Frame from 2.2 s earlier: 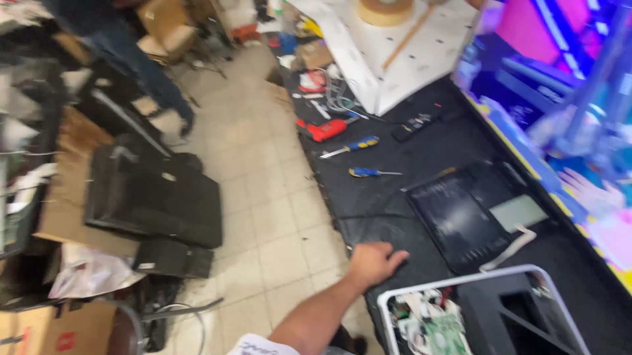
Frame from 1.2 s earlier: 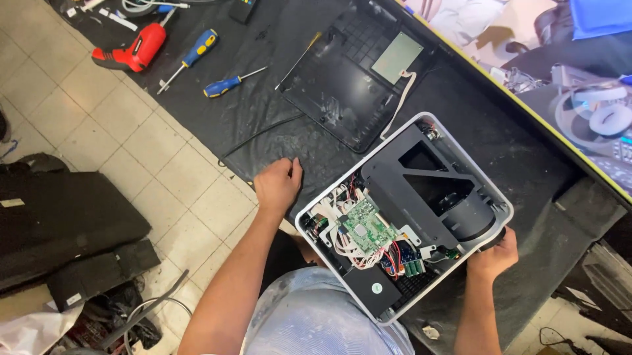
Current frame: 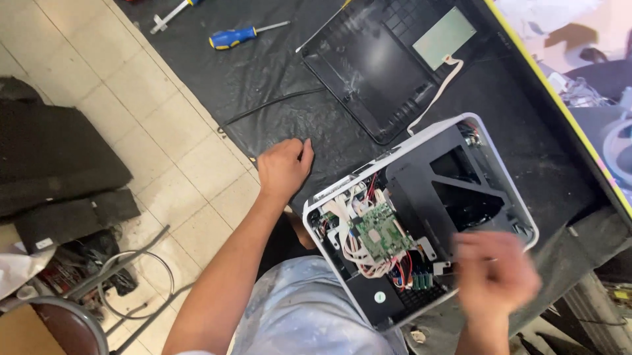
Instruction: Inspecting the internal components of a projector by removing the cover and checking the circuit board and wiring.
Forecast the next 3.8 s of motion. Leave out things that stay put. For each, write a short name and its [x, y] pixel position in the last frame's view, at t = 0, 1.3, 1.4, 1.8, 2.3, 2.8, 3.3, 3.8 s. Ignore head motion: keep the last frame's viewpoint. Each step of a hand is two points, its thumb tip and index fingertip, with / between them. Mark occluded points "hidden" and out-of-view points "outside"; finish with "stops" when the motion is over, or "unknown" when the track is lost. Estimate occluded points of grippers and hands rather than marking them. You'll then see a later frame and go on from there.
left hand: [307, 141]/[294, 163] [305, 138]/[292, 162] [305, 139]/[292, 163] [310, 144]/[293, 164] [310, 151]/[291, 168] [307, 149]/[294, 164] [312, 155]/[301, 156] [320, 192]/[328, 180]
right hand: [475, 246]/[465, 244] [364, 231]/[375, 214] [368, 229]/[379, 215] [373, 218]/[373, 209] [354, 236]/[398, 218] [405, 264]/[427, 248] [444, 302]/[470, 299] [451, 289]/[420, 259]

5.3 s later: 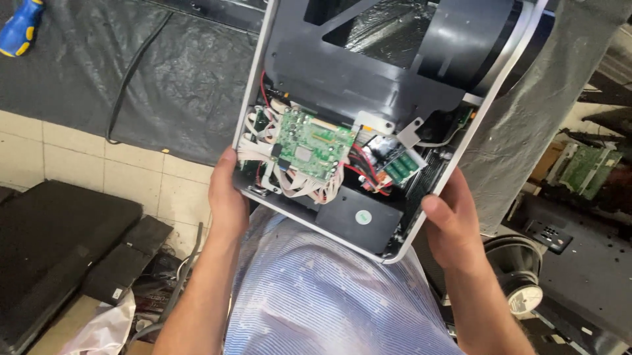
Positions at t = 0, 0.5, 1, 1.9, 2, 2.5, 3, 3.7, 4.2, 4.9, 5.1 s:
open projector with silver rim: [373, 94] [364, 97] [373, 96] [374, 95] [375, 93] [377, 93] [388, 96] [381, 94] [392, 106] stops
left hand: [238, 150]/[250, 136] [230, 159]/[244, 156] [235, 140]/[233, 172] [239, 137]/[231, 171] [239, 136]/[231, 171] [240, 135]/[232, 169] [244, 141]/[258, 150] [242, 144]/[255, 161] [255, 147]/[264, 148] [278, 152]/[277, 143] [277, 151]/[277, 142]
right hand: [419, 197]/[425, 150] [421, 211]/[429, 164] [451, 213]/[435, 170] [458, 219]/[450, 177] [458, 217]/[450, 174] [466, 207]/[451, 174] [466, 192]/[448, 170] [460, 173]/[442, 146] [460, 168]/[432, 146] [453, 159]/[421, 147] [452, 159]/[419, 148]

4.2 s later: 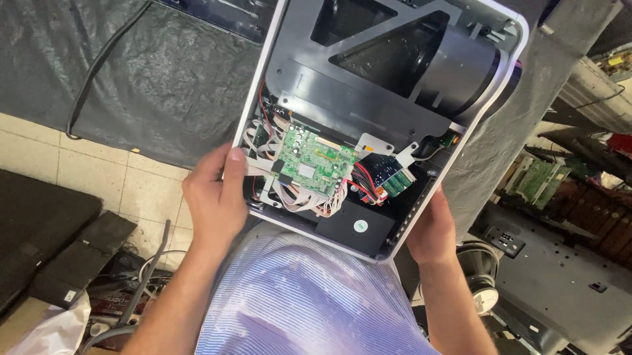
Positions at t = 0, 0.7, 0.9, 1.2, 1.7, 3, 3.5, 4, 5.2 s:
open projector with silver rim: [373, 118] [374, 117] [373, 117] [373, 117] [371, 119] [335, 95] [372, 111] [381, 117] [370, 111]
left hand: [234, 152]/[243, 152] [258, 158]/[258, 148] [257, 158]/[258, 148] [258, 158]/[258, 147] [258, 158]/[259, 152] [239, 161]/[237, 163] [257, 160]/[254, 156] [266, 158]/[266, 147] [258, 162]/[257, 162]
right hand: [434, 182]/[408, 159] [427, 172]/[398, 158] [426, 172]/[397, 159] [426, 170]/[396, 158] [428, 172]/[397, 153] [427, 185]/[442, 158] [372, 201]/[414, 166] [377, 191]/[415, 168] [375, 200]/[413, 166]

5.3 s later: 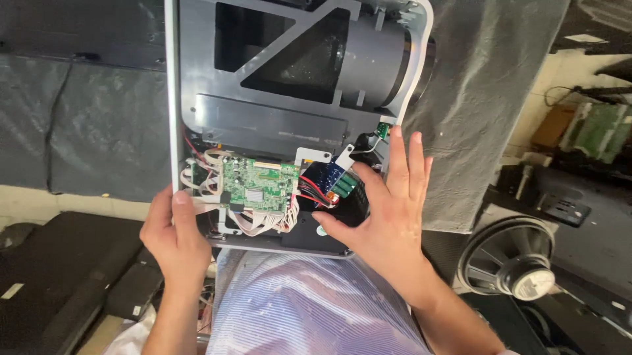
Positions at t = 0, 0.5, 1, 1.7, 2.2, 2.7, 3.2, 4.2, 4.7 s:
open projector with silver rim: [291, 118] [301, 125] [285, 124] [280, 133] [272, 130] stops
left hand: [176, 197]/[189, 193] [179, 196]/[188, 184] [169, 203]/[182, 183] [176, 199]/[188, 180] [176, 198]/[179, 184] stops
right hand: [316, 214]/[350, 168] [337, 210]/[349, 171] [339, 200]/[348, 173] [306, 200]/[311, 186] [324, 191]/[324, 193] [306, 199]/[313, 192] [308, 194]/[314, 186] [317, 188]/[315, 179] [316, 189]/[316, 177]

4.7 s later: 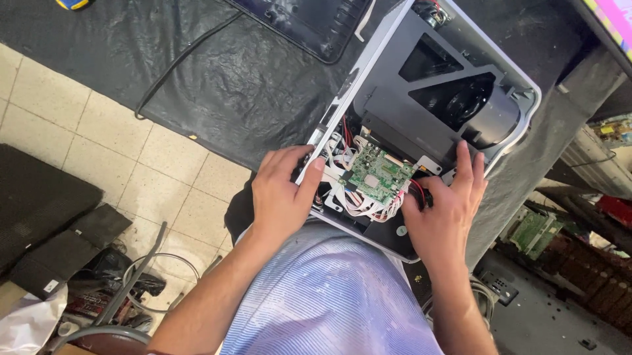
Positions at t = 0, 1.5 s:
right hand: [410, 194]/[415, 185] [435, 216]/[433, 220]

